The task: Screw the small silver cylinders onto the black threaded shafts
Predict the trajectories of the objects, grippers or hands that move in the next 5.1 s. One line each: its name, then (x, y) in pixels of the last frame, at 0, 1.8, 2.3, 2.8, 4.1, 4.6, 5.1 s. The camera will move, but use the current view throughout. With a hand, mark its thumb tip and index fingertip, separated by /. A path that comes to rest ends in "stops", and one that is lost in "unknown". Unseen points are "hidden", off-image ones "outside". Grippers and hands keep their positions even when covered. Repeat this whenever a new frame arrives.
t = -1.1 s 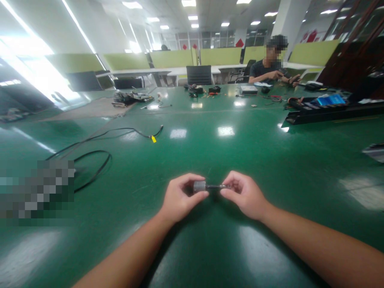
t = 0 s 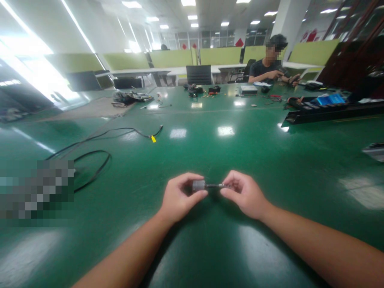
silver cylinder on black threaded shaft: (203, 186) (164, 167) (119, 199) outside outside hidden hidden
left hand: (208, 193)/(204, 182) (170, 173)/(157, 164) unknown
right hand: (222, 191)/(225, 189) (238, 165)/(232, 177) (233, 171)/(229, 183) (220, 236)/(213, 221) (223, 258)/(205, 235) (224, 261)/(206, 235) (214, 225)/(209, 212)

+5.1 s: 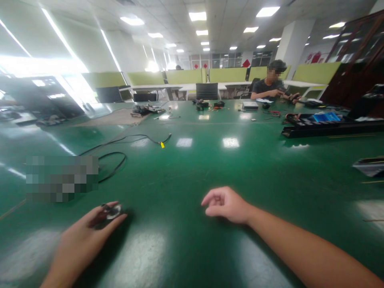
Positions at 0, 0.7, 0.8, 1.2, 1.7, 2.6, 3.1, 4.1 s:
right hand: (205, 216)/(203, 207) (217, 201)/(212, 183) (216, 201)/(212, 184) (218, 203)/(212, 188) (217, 201)/(214, 187) (215, 199)/(212, 195) stops

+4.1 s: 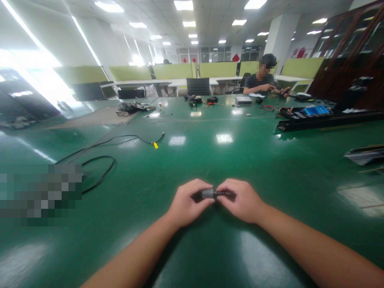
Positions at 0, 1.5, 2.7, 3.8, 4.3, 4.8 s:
right hand: (221, 197)/(216, 195) (222, 196)/(220, 194) (224, 193)/(223, 192) stops

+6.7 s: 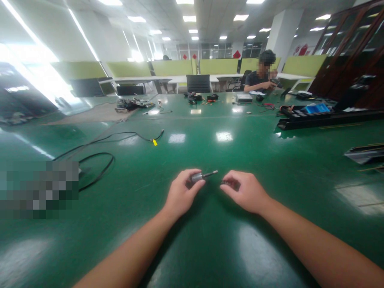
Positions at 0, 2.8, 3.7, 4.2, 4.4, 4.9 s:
silver cylinder on black threaded shaft: (200, 176) (34, 258) (174, 197) (210, 181) (210, 189) (212, 192)
right hand: (223, 187)/(224, 186) (219, 226)/(208, 212) (218, 225)/(208, 212) (229, 188)/(219, 172) (227, 194)/(216, 178) (223, 197)/(216, 188)

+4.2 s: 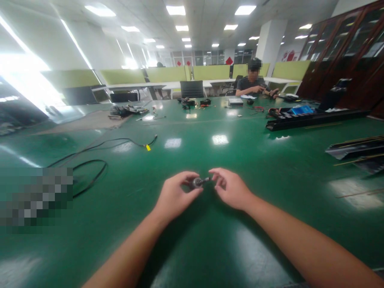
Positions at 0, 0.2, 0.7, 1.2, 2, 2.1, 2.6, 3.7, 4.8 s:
silver cylinder on black threaded shaft: (199, 182) (200, 190) (202, 193) (203, 194) (203, 193) (203, 193) (202, 192) stops
left hand: (200, 189)/(199, 179) (201, 197)/(203, 187) (205, 199)/(203, 189) (206, 200)/(205, 191) (205, 199)/(204, 190) (205, 199)/(204, 190) (205, 199)/(203, 190) (204, 198)/(202, 189) (202, 196)/(201, 188)
right hand: (218, 188)/(209, 173) (217, 194)/(206, 179) (212, 197)/(205, 189) (210, 198)/(206, 196) (212, 197)/(208, 195) (212, 197)/(208, 195) (211, 197)/(209, 196) (211, 197)/(210, 195) (212, 195)/(211, 193)

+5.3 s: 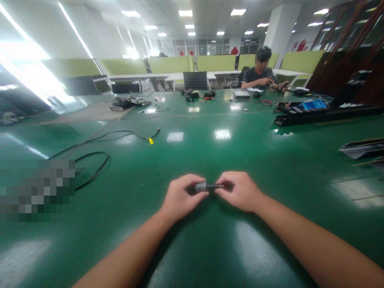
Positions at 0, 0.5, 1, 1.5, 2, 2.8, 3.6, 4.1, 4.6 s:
silver cylinder on black threaded shaft: (205, 186) (204, 185) (203, 185) (203, 184) (202, 184) (201, 184) (159, 165) (106, 203) outside
left hand: (207, 192)/(206, 183) (205, 191)/(204, 182) (204, 190)/(203, 181) (204, 190)/(203, 181) (203, 189)/(203, 180) (203, 189)/(202, 180) (169, 168)/(165, 164) unknown
right hand: (219, 190)/(218, 190) (220, 189)/(219, 188) (220, 188)/(219, 187) (220, 188)/(220, 187) (221, 187)/(220, 187) (221, 187)/(221, 186) (221, 182)/(222, 180) (217, 189)/(217, 187) (219, 227)/(214, 214)

